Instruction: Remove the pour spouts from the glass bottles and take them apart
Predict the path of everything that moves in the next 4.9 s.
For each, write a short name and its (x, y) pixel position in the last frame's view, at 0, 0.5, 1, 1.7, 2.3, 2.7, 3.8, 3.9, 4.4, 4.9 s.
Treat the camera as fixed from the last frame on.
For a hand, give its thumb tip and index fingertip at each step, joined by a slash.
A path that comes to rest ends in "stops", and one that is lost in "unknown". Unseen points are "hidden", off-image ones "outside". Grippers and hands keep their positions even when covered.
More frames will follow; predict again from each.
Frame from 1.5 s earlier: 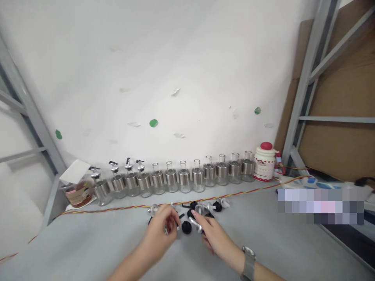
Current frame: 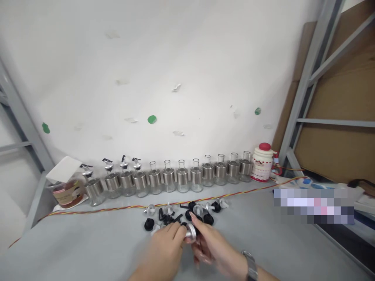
silver pour spout: (190, 233) (196, 240) (193, 236) (192, 240) (190, 234) (192, 236) (192, 235) (192, 238) (181, 227) (170, 233)
black rubber stopper: hidden hidden (197, 237) (196, 236) (195, 236) hidden hidden hidden (200, 216) (215, 207)
left hand: (182, 237)/(186, 244) (192, 234)/(188, 256) (191, 225)/(187, 251) (188, 241)/(189, 250) (186, 223)/(184, 250) (186, 238)/(187, 246) (191, 241)/(188, 245) (191, 242)/(187, 247) (176, 213)/(172, 242) (166, 214)/(161, 217)
right hand: (193, 213)/(190, 240) (192, 218)/(196, 239) (196, 224)/(202, 244) (189, 220)/(197, 242) (193, 222)/(194, 240) (191, 216)/(194, 239) (190, 215)/(195, 242) (189, 216)/(195, 242) (199, 216)/(198, 223) (217, 209)/(220, 210)

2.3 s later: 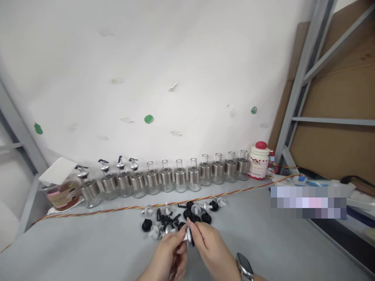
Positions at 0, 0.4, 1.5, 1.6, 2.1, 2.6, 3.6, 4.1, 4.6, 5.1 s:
glass bottle with steel sleeve: (138, 183) (138, 183) (138, 183) (138, 183) (138, 183) (138, 183) (138, 181) (138, 183) (167, 216) (164, 220)
silver pour spout: (134, 165) (134, 165) (134, 165) (134, 165) (134, 165) (134, 165) (135, 165) (151, 179) (199, 260) (197, 247)
silver pour spout: (188, 234) (189, 235) (189, 235) (190, 237) (179, 227) (167, 233) stops
black rubber stopper: (192, 236) hidden hidden hidden (198, 215) (213, 206) hidden hidden (213, 205) (213, 205)
black spout flip cap: (133, 160) (133, 160) (133, 160) (133, 160) (133, 160) (133, 160) (134, 160) (151, 185) (206, 266) (204, 264)
left hand: (184, 223)/(182, 250) (183, 238)/(184, 246) (189, 241)/(186, 245) (188, 242)/(185, 247) (174, 213)/(170, 243) (163, 214)/(159, 218) (143, 181)/(133, 176) (140, 192)/(135, 177) (167, 228)/(178, 217) (165, 228)/(177, 219)
right hand: (190, 222)/(191, 239) (189, 216)/(192, 239) (188, 215)/(193, 241) (186, 216)/(193, 241) (196, 216)/(196, 222) (214, 208)/(217, 209) (208, 208)/(208, 213) (204, 199)/(201, 210) (186, 252)/(184, 256) (187, 255)/(192, 258)

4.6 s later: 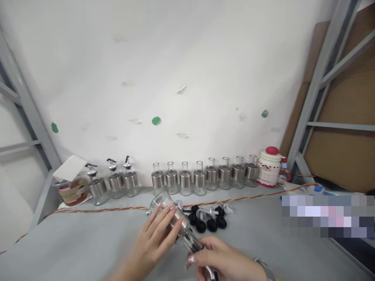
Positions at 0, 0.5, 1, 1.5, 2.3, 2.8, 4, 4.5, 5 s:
glass bottle with steel sleeve: (173, 219) (169, 224) (168, 223) (167, 222) (166, 221) (163, 221) (164, 214) (129, 190) (133, 190)
silver pour spout: (207, 269) (204, 255) (201, 244) (200, 241) (197, 240) (195, 241) (196, 238) (194, 250) (190, 259)
black rubber stopper: (195, 247) (195, 247) (192, 239) (193, 237) (190, 236) (188, 235) (189, 232) (188, 249) (186, 258)
left hand: (172, 232)/(183, 222) (170, 231)/(182, 223) (168, 231)/(181, 220) (166, 225)/(178, 216) (164, 226)/(179, 215) (162, 224)/(176, 215) (161, 218)/(175, 210) (140, 193)/(132, 184) (142, 196)/(132, 189)
right hand: (191, 259)/(189, 263) (192, 262)/(197, 266) (190, 253)/(193, 246) (191, 245)/(194, 250) (190, 244)/(194, 249) (189, 236)/(189, 246) (189, 238)/(196, 250) (190, 245)/(194, 263) (186, 258)/(194, 269)

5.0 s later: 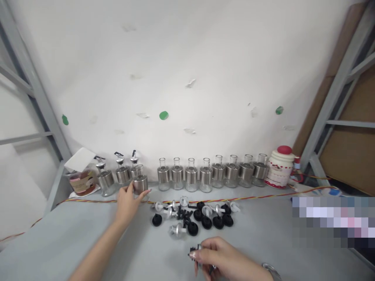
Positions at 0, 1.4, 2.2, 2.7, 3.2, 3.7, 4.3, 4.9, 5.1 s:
glass bottle with steel sleeve: (140, 183) (150, 176) stops
silver pour spout: (200, 254) (200, 245) (199, 232) (198, 239) (197, 233) (192, 231) (195, 231) (192, 227) (197, 235)
black rubber stopper: (193, 252) (193, 241) (193, 232) (192, 240) (192, 232) (185, 229) (188, 230) (184, 227) (189, 231)
left hand: (148, 190)/(138, 182) (152, 194)/(152, 184) (192, 243)/(193, 236) (194, 249)/(195, 237) (193, 232)/(192, 244) (184, 222)/(186, 236) (187, 228)/(191, 235) (183, 225)/(186, 231) (185, 233)/(188, 236)
right hand: (193, 251)/(200, 263) (197, 233)/(194, 252) (206, 215)/(206, 251) (199, 223)/(210, 261) (200, 224)/(201, 243) (198, 239)/(194, 235) (198, 227)/(199, 245) (201, 222)/(195, 229) (197, 219)/(196, 242)

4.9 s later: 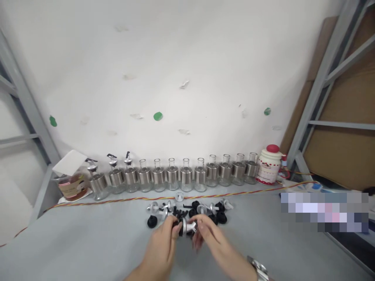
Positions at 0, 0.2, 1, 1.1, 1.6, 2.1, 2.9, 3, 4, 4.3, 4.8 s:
silver pour spout: (187, 227) (192, 235) (188, 232) (190, 227) (195, 218) (182, 230) (186, 232) (186, 232) (171, 215) (180, 229) (188, 250)
black rubber stopper: (179, 227) (185, 231) (181, 230) (177, 220) (171, 209) hidden hidden hidden hidden hidden hidden
black spout flip cap: (197, 242) (197, 243) (200, 233) (198, 235) (203, 224) (190, 228) (189, 232) (190, 231) (179, 209) (187, 217) hidden
left hand: (179, 225)/(181, 231) (180, 234)/(183, 236) unknown
right hand: (196, 222)/(190, 229) (192, 219)/(191, 241) (194, 232)/(200, 244) (196, 221)/(204, 245) (201, 208)/(209, 241) (199, 215)/(197, 248) (192, 239)/(190, 241) (192, 239)/(190, 244) (204, 210)/(197, 197) (194, 232)/(189, 212) (193, 234)/(194, 242)

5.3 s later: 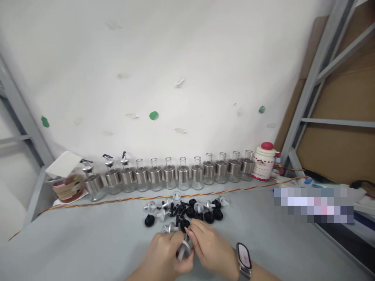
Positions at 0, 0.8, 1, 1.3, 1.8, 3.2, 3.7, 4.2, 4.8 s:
glass bottle with steel sleeve: (128, 177) (128, 177) (128, 177) (128, 177) (128, 177) (128, 177) (119, 178) (162, 207) (163, 223)
silver pour spout: (185, 248) (186, 254) (185, 256) (184, 251) (156, 203) (145, 200) (145, 200) hidden hidden
silver pour spout with black cap: (124, 159) (124, 159) (124, 159) (124, 159) (124, 159) (124, 160) (114, 163) (194, 231) (200, 252)
black spout flip cap: hidden (191, 240) (190, 239) (190, 238) (197, 206) hidden hidden hidden hidden
left hand: (185, 247)/(186, 250) (196, 258)/(193, 258) (199, 266)/(191, 259) (192, 258)/(190, 261) (164, 205)/(160, 196) (129, 177)/(125, 174) (132, 180)/(123, 181) (155, 211)/(164, 198) (162, 218)/(173, 213)
right hand: (191, 231)/(188, 239) (188, 242)/(192, 246) (190, 242)/(194, 251) (191, 238)/(191, 246) (196, 209)/(192, 201) (192, 241)/(182, 218) (195, 228)/(188, 209) (200, 206)/(184, 240) (188, 251)/(190, 260)

